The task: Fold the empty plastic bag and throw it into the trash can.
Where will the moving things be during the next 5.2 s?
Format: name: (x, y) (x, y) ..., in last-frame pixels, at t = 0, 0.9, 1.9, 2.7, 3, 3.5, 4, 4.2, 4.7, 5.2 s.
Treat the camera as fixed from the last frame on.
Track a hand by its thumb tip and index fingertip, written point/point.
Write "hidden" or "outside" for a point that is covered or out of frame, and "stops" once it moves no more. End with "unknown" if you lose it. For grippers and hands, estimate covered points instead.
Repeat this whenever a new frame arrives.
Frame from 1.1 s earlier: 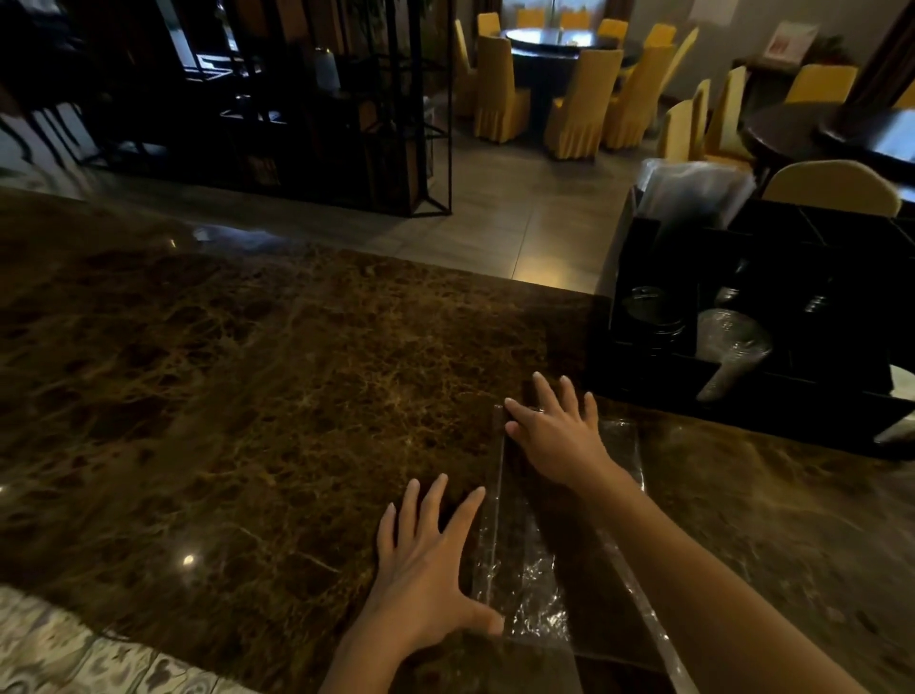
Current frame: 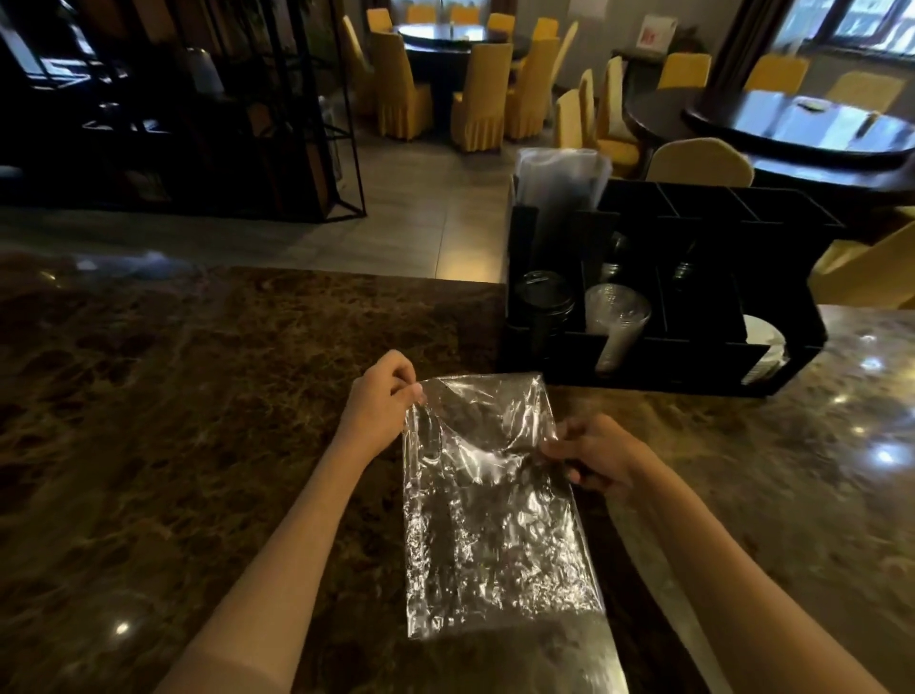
clear plastic bag: (493, 504) (494, 509) (500, 561) (495, 564) (500, 563) (491, 545) (547, 603) outside outside outside
left hand: (417, 386)/(413, 382) (406, 473)/(412, 477) (433, 529)/(430, 490) (477, 562)/(451, 505) (430, 522)/(438, 490) (426, 485)/(423, 486) (468, 608)/(463, 603) outside outside outside
right hand: (541, 446)/(545, 453) (556, 464)/(552, 470) (572, 514)/(554, 502) (514, 552)/(534, 490) (557, 510)/(551, 477) (557, 502)/(567, 497) (645, 597)/(638, 616) outside outside outside

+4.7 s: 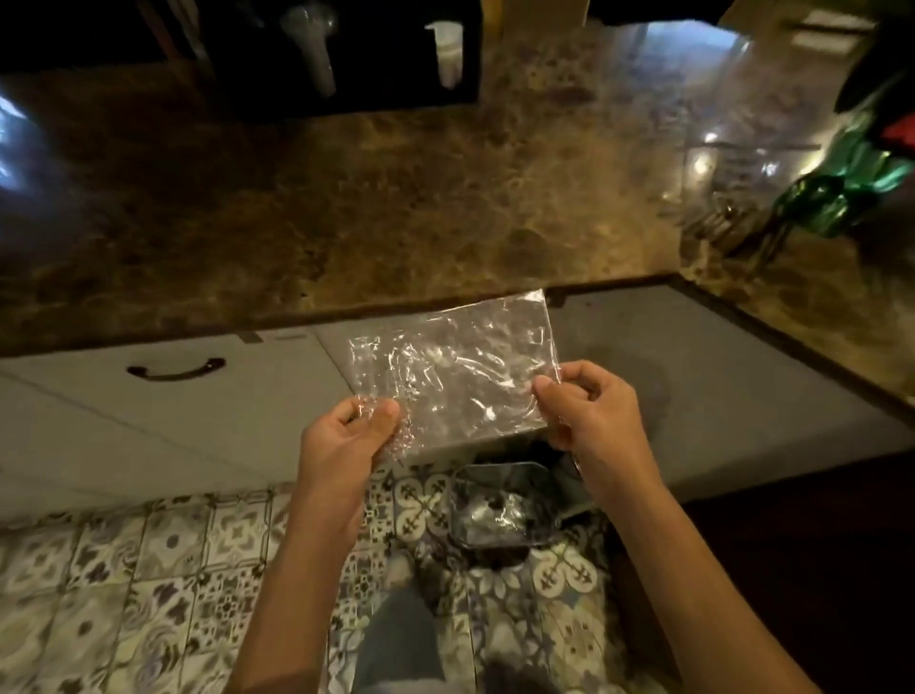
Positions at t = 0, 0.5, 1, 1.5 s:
clear plastic bag: (457, 376) (507, 491) (497, 521) (500, 522)
left hand: (396, 406)/(374, 386) (453, 526)/(462, 542) (461, 540)/(465, 543) (466, 527)/(465, 529)
right hand: (535, 379)/(539, 387) (557, 510)/(554, 509) (538, 537)/(537, 533) (538, 525)/(534, 526)

